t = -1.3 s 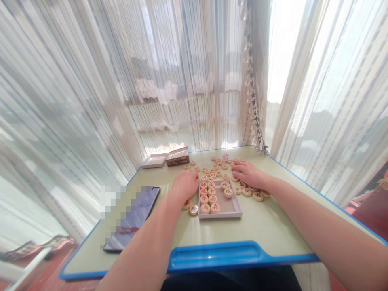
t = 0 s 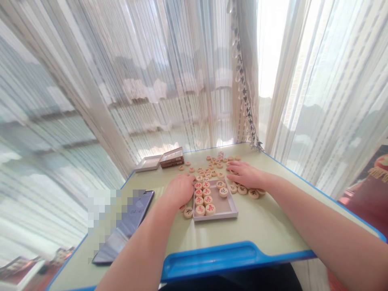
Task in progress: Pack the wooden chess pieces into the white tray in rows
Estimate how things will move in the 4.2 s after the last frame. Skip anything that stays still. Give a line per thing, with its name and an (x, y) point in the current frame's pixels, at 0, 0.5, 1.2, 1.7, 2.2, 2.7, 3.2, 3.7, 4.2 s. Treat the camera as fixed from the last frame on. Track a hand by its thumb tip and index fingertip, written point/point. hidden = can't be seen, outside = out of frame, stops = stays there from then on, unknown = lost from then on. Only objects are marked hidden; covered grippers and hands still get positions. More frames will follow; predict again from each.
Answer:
round wooden chess piece: hidden hidden hidden (249, 178) (246, 175) (243, 170) (243, 169) (239, 170) (240, 172)
left hand: (191, 183)/(196, 182) (190, 182)/(196, 181) (185, 181)/(193, 179) (184, 179)/(190, 178) (184, 178)/(190, 178) (185, 177)/(190, 178) (187, 177)/(191, 178) stops
right hand: (227, 176)/(226, 170) (228, 174)/(226, 170) (230, 172)/(227, 166) (249, 168)/(247, 167) (243, 174)/(248, 177) (243, 174)/(240, 170) (243, 167)/(243, 168) (240, 168)/(241, 169) (243, 168)/(238, 166)

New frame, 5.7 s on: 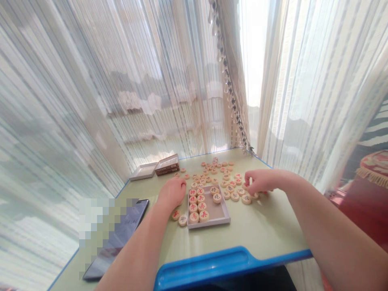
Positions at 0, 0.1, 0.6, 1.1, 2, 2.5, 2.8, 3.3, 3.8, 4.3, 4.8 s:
round wooden chess piece: (254, 195) (254, 196) (243, 179) (236, 173) (236, 170) hidden hidden hidden hidden hidden hidden
right hand: (253, 193)/(247, 186) (254, 195)/(249, 188) (247, 188)/(245, 182) (238, 176)/(237, 175) (233, 170)/(232, 172) (233, 172)/(228, 170) (229, 170)/(227, 166) (236, 169)/(233, 168) (231, 171)/(234, 173) (234, 173)/(231, 172) (226, 172)/(228, 173)

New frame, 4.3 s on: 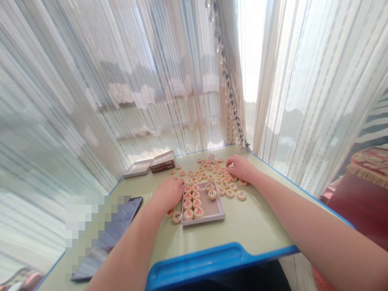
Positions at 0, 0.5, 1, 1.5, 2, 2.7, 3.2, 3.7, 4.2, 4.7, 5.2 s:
right hand: (230, 169)/(227, 168) (222, 168)/(224, 169) (225, 168)/(227, 171) (225, 169)/(226, 171) (224, 170)/(223, 172) (224, 167)/(218, 167) (229, 166)/(224, 168) (223, 165)/(221, 160) (222, 171)/(217, 163) (221, 163)/(220, 155) (226, 164)/(221, 163)

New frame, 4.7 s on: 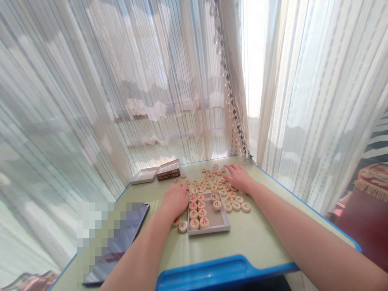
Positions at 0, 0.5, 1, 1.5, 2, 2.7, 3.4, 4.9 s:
right hand: (225, 174)/(224, 166) (230, 176)/(225, 174) (235, 174)/(230, 171) (237, 178)/(236, 179) (235, 184)/(235, 184) (235, 183)/(240, 185) (237, 182)/(239, 182) (234, 179)/(238, 182)

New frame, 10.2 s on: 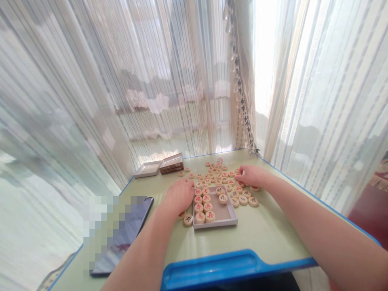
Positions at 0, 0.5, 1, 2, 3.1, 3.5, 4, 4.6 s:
left hand: (192, 186)/(194, 188) (192, 186)/(193, 188) (190, 186)/(193, 188) (186, 185)/(192, 187) (184, 184)/(189, 185) (182, 184)/(188, 183) (182, 177)/(186, 174) (185, 177)/(190, 175)
right hand: (235, 177)/(242, 177) (235, 179)/(239, 178) (229, 175)/(234, 173) (234, 172)/(239, 171) (232, 175)/(228, 174) (233, 175)/(229, 178) (235, 170)/(231, 168) (212, 178)/(214, 179)

